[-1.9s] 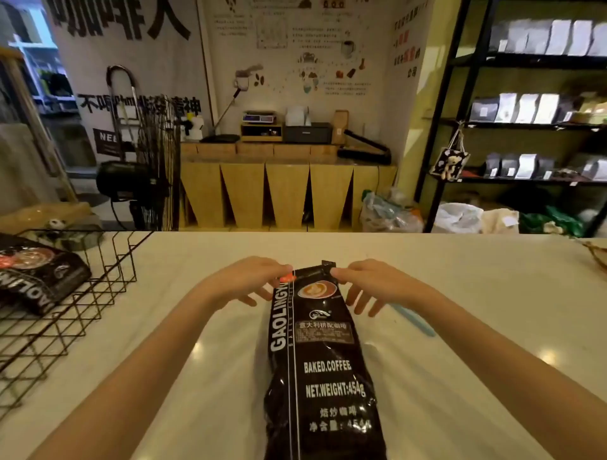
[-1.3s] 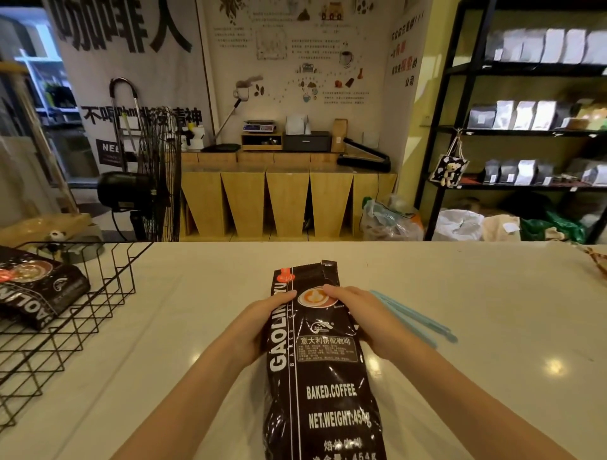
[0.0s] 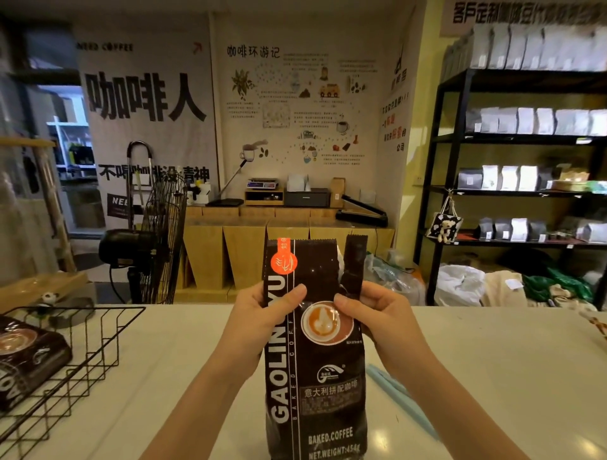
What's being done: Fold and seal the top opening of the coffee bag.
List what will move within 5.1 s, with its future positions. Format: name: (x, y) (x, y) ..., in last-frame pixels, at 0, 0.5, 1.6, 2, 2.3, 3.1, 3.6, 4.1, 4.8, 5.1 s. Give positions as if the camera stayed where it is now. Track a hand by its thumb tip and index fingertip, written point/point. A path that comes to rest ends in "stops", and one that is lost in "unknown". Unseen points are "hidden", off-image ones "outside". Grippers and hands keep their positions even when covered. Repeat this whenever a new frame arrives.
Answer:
dark brown coffee bag: (316, 353) (324, 356) (336, 364) (328, 362) (325, 359) (321, 360) (314, 361) (314, 355) stops
left hand: (304, 293)/(307, 288) (304, 265)/(315, 244) (338, 381)/(311, 342) (330, 366)/(303, 346) (317, 370)/(304, 342) (410, 269)/(370, 245) (373, 232)/(352, 259) (378, 227)/(357, 250) (376, 219)/(346, 221) (300, 294)/(302, 275)
right hand: (333, 301)/(329, 287) (328, 276)/(334, 264) (289, 221)/(290, 254) (260, 222)/(278, 254) (358, 250)/(374, 210) (332, 384)/(340, 334) (321, 394)/(331, 345) (318, 431)/(328, 365) (317, 457)/(321, 393) (320, 458)/(324, 397)

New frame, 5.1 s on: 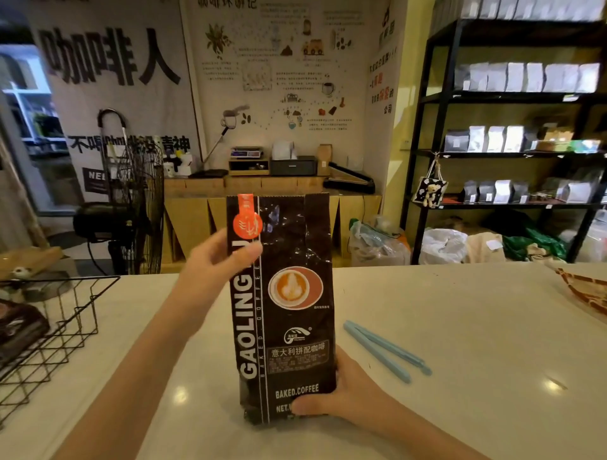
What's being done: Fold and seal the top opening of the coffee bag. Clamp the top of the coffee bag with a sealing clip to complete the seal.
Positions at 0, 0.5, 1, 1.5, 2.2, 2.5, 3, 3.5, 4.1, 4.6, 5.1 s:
dark brown coffee bag: (284, 309) (284, 313) (284, 327) (283, 340) (287, 338) (285, 339) (286, 337) (286, 338) stops
light blue sealing clip: (386, 349) (386, 349) (386, 349) (386, 349) (386, 349) (386, 349) (386, 349) (377, 302) (283, 237) (283, 255) (270, 254)
left hand: (262, 248)/(267, 231) (262, 244)/(265, 230) (274, 269)/(272, 221) (271, 269)/(277, 265) (277, 270)/(273, 257) (282, 253)/(290, 258) (282, 250)/(287, 260) (281, 252)/(286, 262) (280, 258)/(285, 257) (280, 259)/(285, 237) (272, 252)/(269, 246)
right hand: (291, 402)/(295, 348) (320, 236)/(317, 213) (313, 271)/(307, 227) (305, 268)/(301, 252) (315, 257)/(308, 251) (312, 259)/(304, 252) (357, 280)/(346, 274) (396, 312)/(393, 310) (322, 227)/(307, 212) (318, 240)/(297, 234) (315, 253)/(307, 243)

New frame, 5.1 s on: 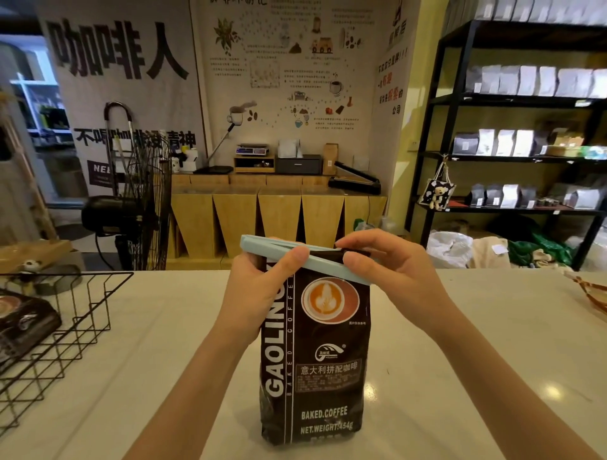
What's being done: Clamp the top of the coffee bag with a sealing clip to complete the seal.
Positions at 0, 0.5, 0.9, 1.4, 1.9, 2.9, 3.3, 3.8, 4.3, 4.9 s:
light blue sealing clip: (305, 257) (299, 267) (301, 279) (321, 269) (323, 270) (360, 274) (363, 270) (356, 263) stops
left hand: (304, 254)/(299, 248) (297, 261)/(275, 215) (288, 275)/(271, 252) (324, 266)/(297, 253) (314, 264)/(295, 253) (377, 253)/(380, 249) (363, 255)/(377, 246) (372, 271)/(374, 245) (366, 270)/(369, 250) (364, 266)/(363, 249)
right hand: (347, 257)/(339, 246) (342, 252)/(338, 253) (341, 250)/(332, 247) (346, 252)/(332, 252) (347, 285)/(342, 238) (366, 280)/(356, 261) (372, 271)/(359, 257) (372, 273)/(362, 262) (376, 270)/(356, 258) (370, 266)/(353, 253)

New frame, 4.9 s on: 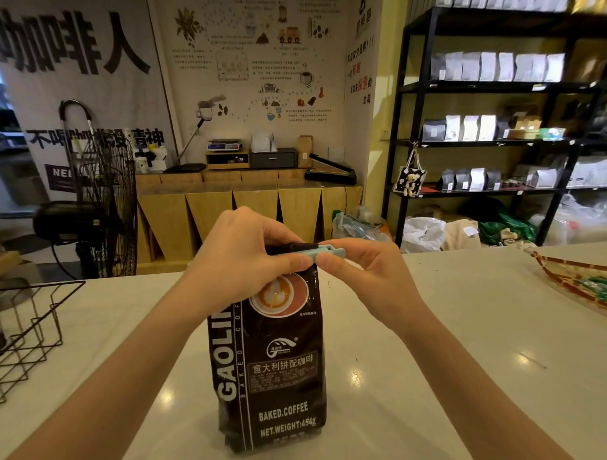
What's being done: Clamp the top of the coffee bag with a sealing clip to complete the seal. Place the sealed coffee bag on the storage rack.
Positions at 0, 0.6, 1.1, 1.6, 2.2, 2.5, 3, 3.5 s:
dark brown coffee bag: (269, 349) (268, 350) (271, 343) (235, 318) outside outside outside outside
light blue sealing clip: (292, 253) (278, 259) (273, 256) (227, 221) outside outside outside outside
left hand: (315, 256)/(315, 239) (312, 272)/(298, 232) (260, 336)/(239, 278) (226, 345)/(197, 283) outside outside outside outside
right hand: (320, 256)/(307, 244) (322, 258)/(307, 250) (299, 361)/(291, 290) (261, 338)/(264, 289) outside outside outside outside

